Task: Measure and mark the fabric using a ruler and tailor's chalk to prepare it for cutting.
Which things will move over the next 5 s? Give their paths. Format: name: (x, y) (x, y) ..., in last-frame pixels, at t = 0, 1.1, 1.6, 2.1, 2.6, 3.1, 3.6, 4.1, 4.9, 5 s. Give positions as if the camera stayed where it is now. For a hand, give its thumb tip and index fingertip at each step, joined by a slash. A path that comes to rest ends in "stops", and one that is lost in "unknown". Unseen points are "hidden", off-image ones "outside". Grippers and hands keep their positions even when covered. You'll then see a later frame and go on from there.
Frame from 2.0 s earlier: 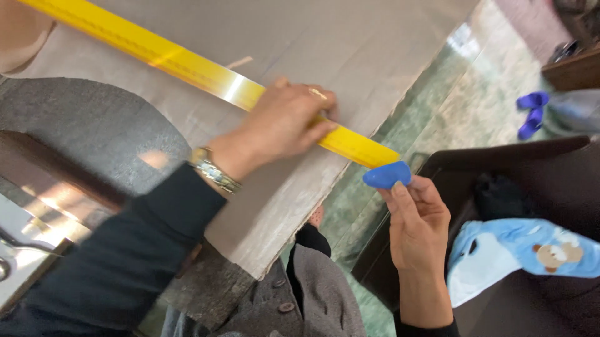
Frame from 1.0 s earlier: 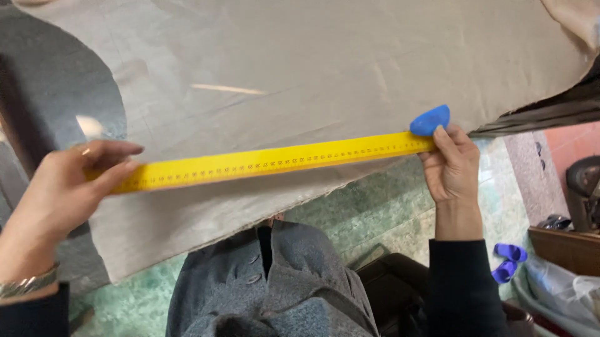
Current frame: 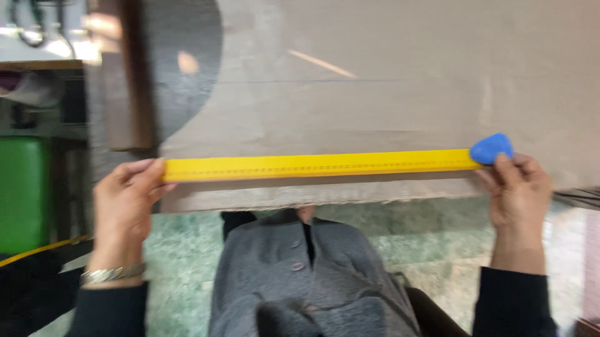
yellow ruler: (323, 166) (330, 175) (333, 170) (334, 172) (334, 174) (343, 171) (362, 138) (378, 117) (332, 164) (317, 165)
blue tailor's chalk: (491, 149) (494, 167) (495, 163) (494, 166) (495, 167) (500, 161) (515, 154) (535, 162) (498, 151) (484, 144)
left hand: (160, 164)/(155, 164) (181, 174)/(178, 176) (177, 163)/(172, 175) (182, 166)/(175, 175) (184, 166)/(176, 177) (184, 166)/(177, 178) (173, 160)/(169, 165) (176, 149)/(176, 138) (181, 142)/(190, 128) (253, 165)/(250, 146)
right hand: (499, 157)/(510, 160) (502, 174)/(511, 178) (505, 168)/(512, 171) (503, 171)/(510, 174) (505, 172)/(508, 175) (508, 168)/(505, 169) (520, 165)/(514, 161) (540, 173)/(538, 164) (507, 161)/(504, 162) (494, 153)/(491, 155)

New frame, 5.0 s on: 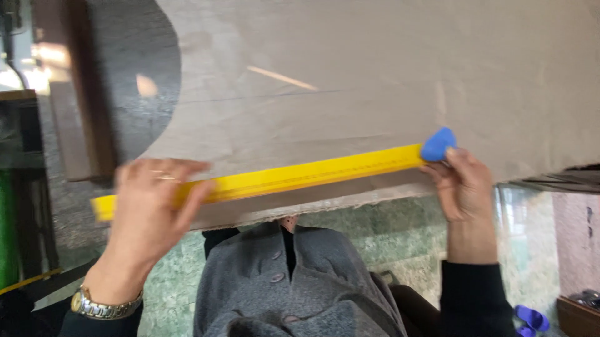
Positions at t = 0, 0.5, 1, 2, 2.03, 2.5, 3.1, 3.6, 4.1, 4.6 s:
yellow ruler: (279, 180) (182, 101) (183, 183) (295, 202) (295, 202) (295, 200) stops
blue tailor's chalk: (438, 145) (418, 163) (338, 214) (444, 182) (444, 183) (447, 181) (441, 183) stops
left hand: (212, 186)/(208, 167) (202, 133)/(181, 123) (229, 186)/(204, 186) (144, 217)/(141, 216) (144, 216)/(141, 216) (144, 213)/(140, 218) (146, 209)/(141, 215) (149, 205)/(143, 211) (147, 204)/(139, 214) (147, 205)/(137, 215)
right hand: (447, 152)/(445, 155) (423, 164)/(416, 155) (349, 217)/(346, 212) (453, 188)/(458, 192) (453, 188)/(458, 192) (457, 187)/(459, 191) (452, 187)/(455, 191) stops

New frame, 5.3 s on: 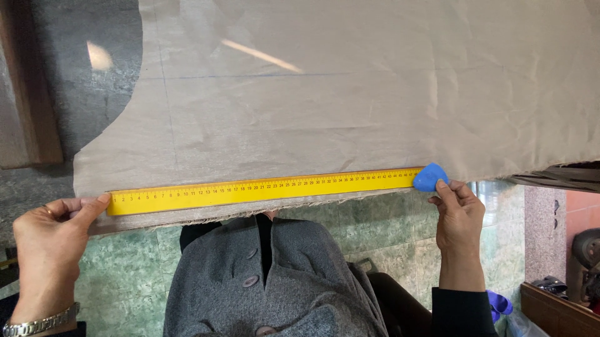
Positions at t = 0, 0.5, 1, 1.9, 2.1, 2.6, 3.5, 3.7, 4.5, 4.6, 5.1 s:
blue tailor's chalk: (430, 178) (429, 177) (429, 177) (430, 177) (429, 178) (378, 187) (272, 221) (265, 223) (271, 221) (272, 221) (279, 218)
left hand: (106, 195)/(97, 204) (107, 194)/(97, 204) (108, 197)/(101, 204) (109, 195)/(106, 203) (110, 195)/(104, 201) (106, 196)/(96, 204) (142, 212)/(136, 198) (138, 211)/(135, 198) stops
right hand: (441, 183)/(441, 185) (440, 182)/(441, 183) (439, 183)/(440, 185) (438, 182)/(441, 186) (439, 182)/(441, 185) (387, 196)/(388, 187) (281, 221)/(276, 219) (272, 222)/(269, 220) (279, 219)/(276, 219) (281, 220)/(278, 220) (287, 217)/(283, 216)

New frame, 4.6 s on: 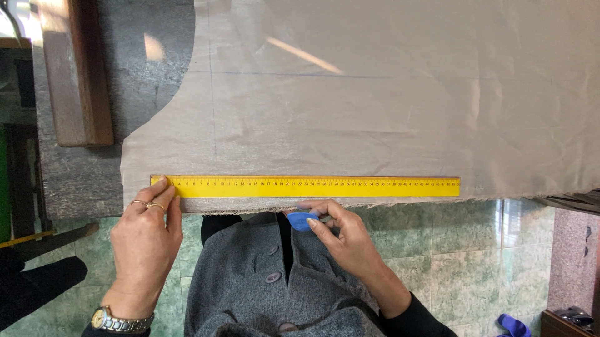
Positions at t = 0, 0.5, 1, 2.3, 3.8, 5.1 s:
blue tailor's chalk: (302, 221) (308, 219) (315, 216) (325, 217) (335, 215) (340, 213)
right hand: (311, 220)/(308, 221) (316, 219)/(313, 217) (323, 217)/(317, 214) (332, 218)/(329, 215) (343, 218)/(342, 216) (348, 217)/(346, 212)

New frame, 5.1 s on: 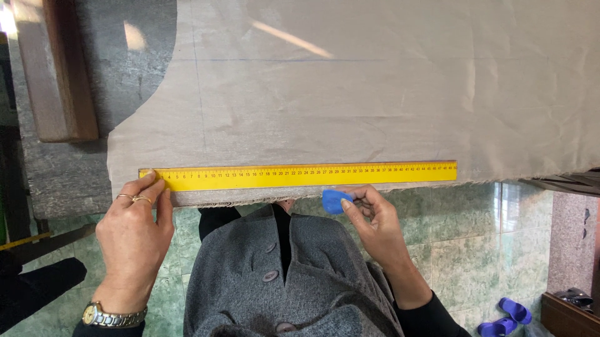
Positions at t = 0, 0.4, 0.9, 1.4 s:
blue tailor's chalk: (336, 201) (340, 201) (399, 181) (438, 175)
right hand: (344, 205)/(342, 199) (347, 204)/(346, 202) (408, 190)/(410, 186) (446, 182)/(451, 179)

